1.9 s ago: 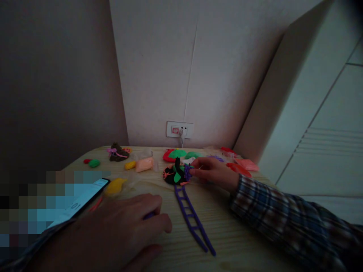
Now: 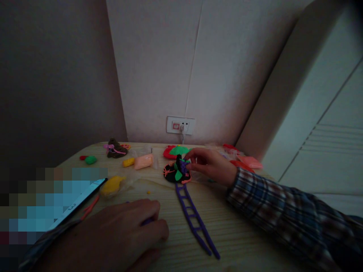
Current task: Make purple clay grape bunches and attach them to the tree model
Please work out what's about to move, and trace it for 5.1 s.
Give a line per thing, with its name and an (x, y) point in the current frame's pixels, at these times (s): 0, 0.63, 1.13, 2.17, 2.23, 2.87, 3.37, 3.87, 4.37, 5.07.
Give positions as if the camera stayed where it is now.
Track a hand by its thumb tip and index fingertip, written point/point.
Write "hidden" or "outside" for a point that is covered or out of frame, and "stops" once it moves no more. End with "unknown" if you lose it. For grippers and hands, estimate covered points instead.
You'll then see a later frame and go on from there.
purple clay grape bunch: (184, 166) (185, 165) (185, 164) (187, 169) (187, 170) (186, 170) (185, 170) (186, 169) (186, 194) (168, 214)
purple clay lump: (147, 221) (148, 220) (148, 220) (148, 222) (147, 222) (148, 222) (147, 223) (147, 221) (144, 191) (138, 193)
left hand: (149, 239)/(156, 247) (142, 240)/(154, 249) (142, 237)/(156, 246) (141, 237)/(156, 245) (141, 237)/(156, 245) (140, 239)/(156, 245) (142, 239)/(155, 246) (139, 238)/(154, 244) (156, 210)/(168, 186) (163, 218)/(159, 204)
right hand: (181, 166)/(181, 161) (181, 165)/(180, 159) (182, 163)/(183, 159) (181, 163)/(179, 158) (181, 163)/(180, 157) (182, 166)/(180, 160) (182, 167)/(180, 162) (183, 168)/(181, 162) (187, 196)/(177, 190) (179, 219)/(165, 201)

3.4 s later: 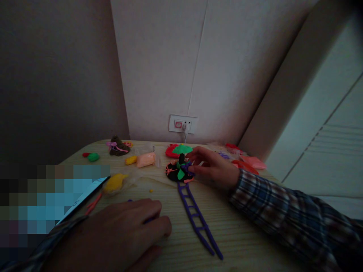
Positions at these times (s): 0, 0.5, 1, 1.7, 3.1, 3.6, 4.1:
purple clay grape bunch: (188, 168) (188, 168) (190, 193) (172, 213) (112, 148) (111, 146) hidden
purple clay lump: (150, 221) (150, 219) (147, 189) (142, 191) (98, 141) (102, 136) (102, 139)
left hand: (144, 236)/(158, 243) (142, 236)/(156, 242) (159, 208)/(171, 184) (167, 216)/(163, 203) (109, 149)/(112, 146) (112, 145)/(117, 140) (111, 148)/(115, 143)
right hand: (184, 166)/(183, 160) (186, 167)/(183, 161) (191, 195)/(180, 189) (184, 218)/(169, 199) (190, 184)/(183, 185) (186, 187)/(184, 192) (187, 188)/(185, 194)

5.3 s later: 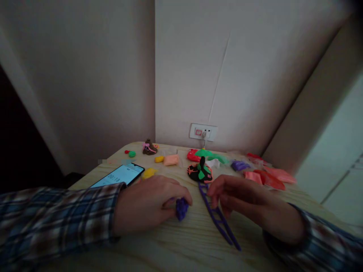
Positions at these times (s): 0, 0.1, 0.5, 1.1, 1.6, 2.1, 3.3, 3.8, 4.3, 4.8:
purple clay grape bunch: (181, 209) (183, 211) (185, 219) (190, 227) (188, 230) (193, 221) (196, 232) (195, 228) stops
purple clay lump: (166, 191) (172, 200) (171, 198) (167, 210) (166, 207) (169, 210) (168, 203) (168, 187) (170, 185) (182, 203)
left hand: (173, 208)/(184, 218) (177, 216)/(186, 217) (172, 221)/(191, 201) (173, 226)/(182, 221) (172, 234)/(181, 216) (169, 233)/(178, 224) (177, 206)/(183, 207) (172, 189)/(176, 193) (181, 186)/(174, 205) (193, 215)/(191, 197)
right hand: (211, 200)/(209, 202) (212, 205)/(208, 206) (207, 220)/(192, 211) (199, 238)/(192, 225) (199, 247)/(197, 232) (204, 223)/(199, 230) (205, 247)/(204, 243) (217, 236)/(220, 245) (218, 244)/(198, 247) (199, 216)/(192, 213)

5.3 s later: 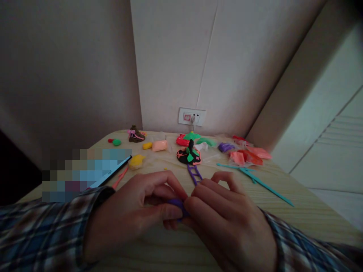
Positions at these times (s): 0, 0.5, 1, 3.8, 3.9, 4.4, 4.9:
purple clay grape bunch: (182, 205) (182, 205) (182, 205) (182, 205) (182, 205) (184, 198) (186, 191)
purple clay lump: (176, 206) (178, 225) (173, 214) hidden hidden (156, 175) (161, 174)
left hand: (190, 214)/(180, 210) (193, 247)/(181, 228) (182, 223)/(190, 224) unknown
right hand: (186, 209)/(187, 224) (189, 218)/(190, 232) (199, 203)/(195, 203) (198, 203)/(191, 197) (201, 203)/(189, 193) (195, 203)/(180, 193) (194, 197)/(182, 187)

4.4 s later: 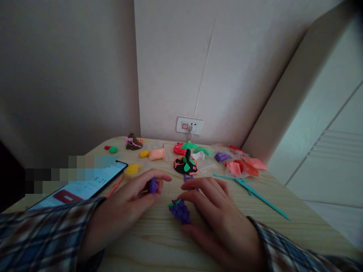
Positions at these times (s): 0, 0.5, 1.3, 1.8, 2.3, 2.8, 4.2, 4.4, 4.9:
purple clay grape bunch: (180, 212) (182, 203) (184, 211) stops
purple clay lump: (152, 186) (157, 186) (169, 218) (185, 265) (170, 252) hidden (158, 229) (160, 225) (167, 217)
small purple clay ball: hidden hidden hidden hidden hidden (200, 254) hidden (211, 229) (209, 225)
left hand: (163, 193)/(171, 184) (166, 186)/(172, 198) (178, 224)/(177, 235) (184, 271)/outside (188, 258)/outside unknown
right hand: (192, 218)/(176, 206) (191, 210)/(178, 200) (192, 229)/(182, 215) (192, 236)/outside (197, 236)/outside (198, 265)/(212, 270) (204, 219)/(200, 232) (202, 224)/(204, 236) (206, 221)/(200, 237)

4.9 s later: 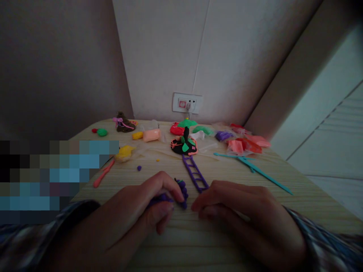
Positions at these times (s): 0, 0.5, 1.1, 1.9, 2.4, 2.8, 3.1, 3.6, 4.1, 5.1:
purple clay lump: (162, 199) (155, 189) (154, 194) (172, 224) (177, 227) (171, 224) (168, 220) (165, 216) (163, 220) (162, 220)
small purple clay ball: (208, 205) (207, 202) (203, 217) (192, 222) hidden hidden hidden (190, 226) stops
small purple clay piece: hidden hidden hidden hidden hidden hidden (190, 227) (193, 218) (199, 216) (209, 214)
left hand: (172, 199)/(177, 213) (164, 189)/(172, 203) (171, 195)/(176, 210) (174, 233)/(177, 232) (184, 239)/(177, 239) (183, 235)/(171, 243) (184, 226)/(182, 228) (184, 227)/(183, 237) (176, 222)/(178, 230) (171, 221)/(176, 231)
right hand: (205, 201)/(198, 217) (204, 199)/(198, 213) (200, 208)/(200, 222) (191, 215)/(186, 227) (183, 257)/(187, 233) (198, 221)/(196, 251) (204, 213)/(192, 233) (199, 204)/(198, 219) (199, 204)/(199, 217) (205, 206)/(204, 223)

